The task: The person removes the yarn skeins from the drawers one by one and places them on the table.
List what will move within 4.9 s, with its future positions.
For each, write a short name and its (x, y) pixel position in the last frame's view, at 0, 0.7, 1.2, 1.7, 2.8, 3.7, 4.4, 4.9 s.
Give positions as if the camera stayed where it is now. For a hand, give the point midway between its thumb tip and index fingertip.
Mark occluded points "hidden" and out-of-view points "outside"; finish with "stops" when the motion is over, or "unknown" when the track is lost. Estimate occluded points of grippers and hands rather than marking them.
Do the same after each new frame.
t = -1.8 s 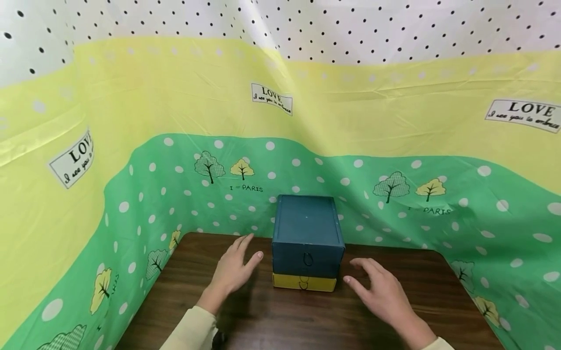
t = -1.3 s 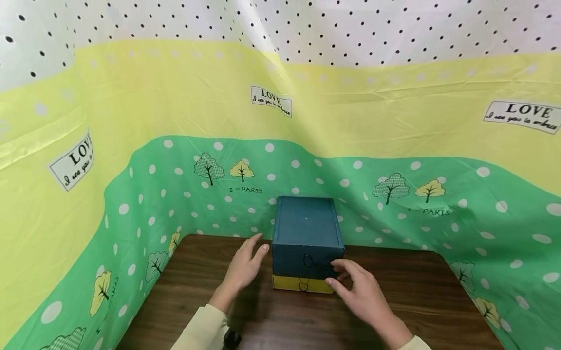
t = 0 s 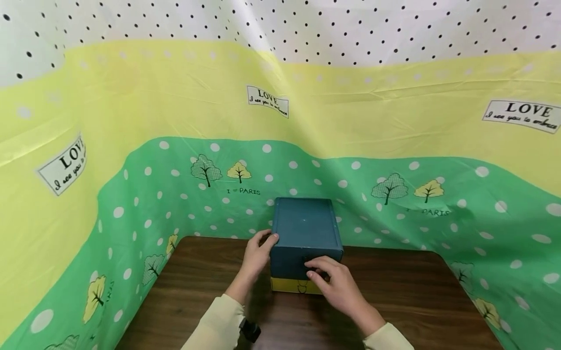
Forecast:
blue drawer with ring pull: (305, 262) (306, 264) (306, 270) (307, 278) (306, 289) stops
peach yarn skein: hidden (324, 266) (324, 266) (324, 266) (324, 266) (324, 266) (324, 266) (318, 294)
right hand: (314, 271) (315, 284) (314, 299) (316, 315) (315, 340) (326, 314) (330, 290) (323, 290)

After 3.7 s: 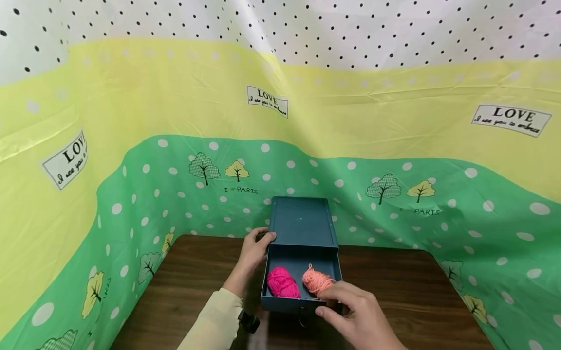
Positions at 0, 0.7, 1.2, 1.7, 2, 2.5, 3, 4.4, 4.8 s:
peach yarn skein: (318, 283) (318, 283) (316, 284) (313, 284) (311, 285) (315, 273) (331, 262) (357, 274) (358, 278)
right hand: (324, 308) (327, 285) (320, 286) (316, 291) (316, 287) (321, 271) (337, 259) (364, 271) (367, 274)

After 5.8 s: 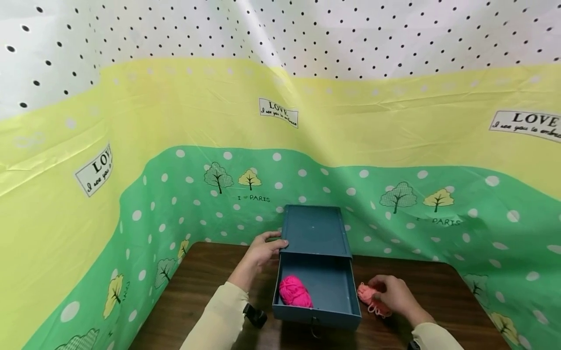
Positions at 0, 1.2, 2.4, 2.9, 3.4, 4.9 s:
hot pink yarn skein: (295, 293) (295, 293) (292, 295) (294, 294) (309, 281) (394, 275)
right hand: (382, 293) (341, 273) (303, 297) (306, 297) (319, 281) (406, 274)

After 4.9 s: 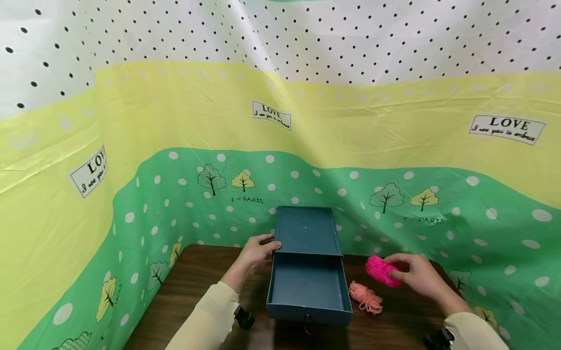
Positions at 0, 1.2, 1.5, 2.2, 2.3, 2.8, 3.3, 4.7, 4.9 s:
hot pink yarn skein: (383, 271) (392, 297) stops
right hand: (394, 270) (405, 299) (405, 299) (396, 285) (393, 283) (378, 277) (366, 279) (332, 317) (327, 327)

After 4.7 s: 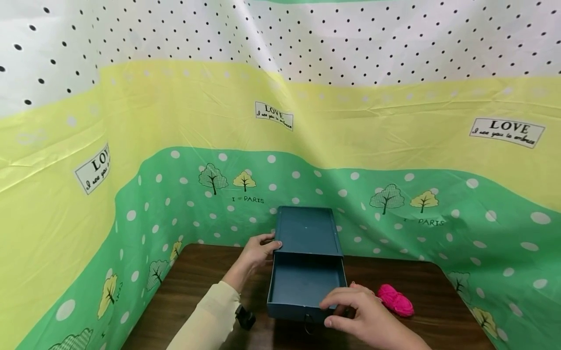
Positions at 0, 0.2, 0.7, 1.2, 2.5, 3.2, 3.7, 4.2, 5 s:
blue drawer with ring pull: (309, 293) (309, 293) (309, 293) (308, 292) (309, 274) (308, 269) stops
right hand: (332, 317) (327, 327) (318, 340) (316, 337) (318, 297) (317, 278) (318, 274) (327, 283) (314, 298)

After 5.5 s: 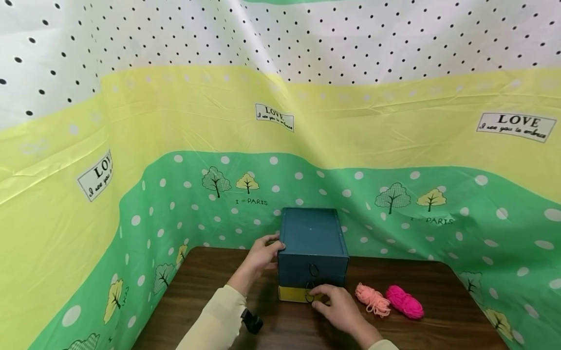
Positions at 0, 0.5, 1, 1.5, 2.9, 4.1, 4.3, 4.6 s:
yellow-fronted drawer with blue inside: (306, 294) (309, 289) (312, 289) (311, 294) (312, 306) stops
right hand: (319, 302) (319, 303) (320, 313) (320, 320) (325, 346) (335, 303) (331, 300) (328, 302)

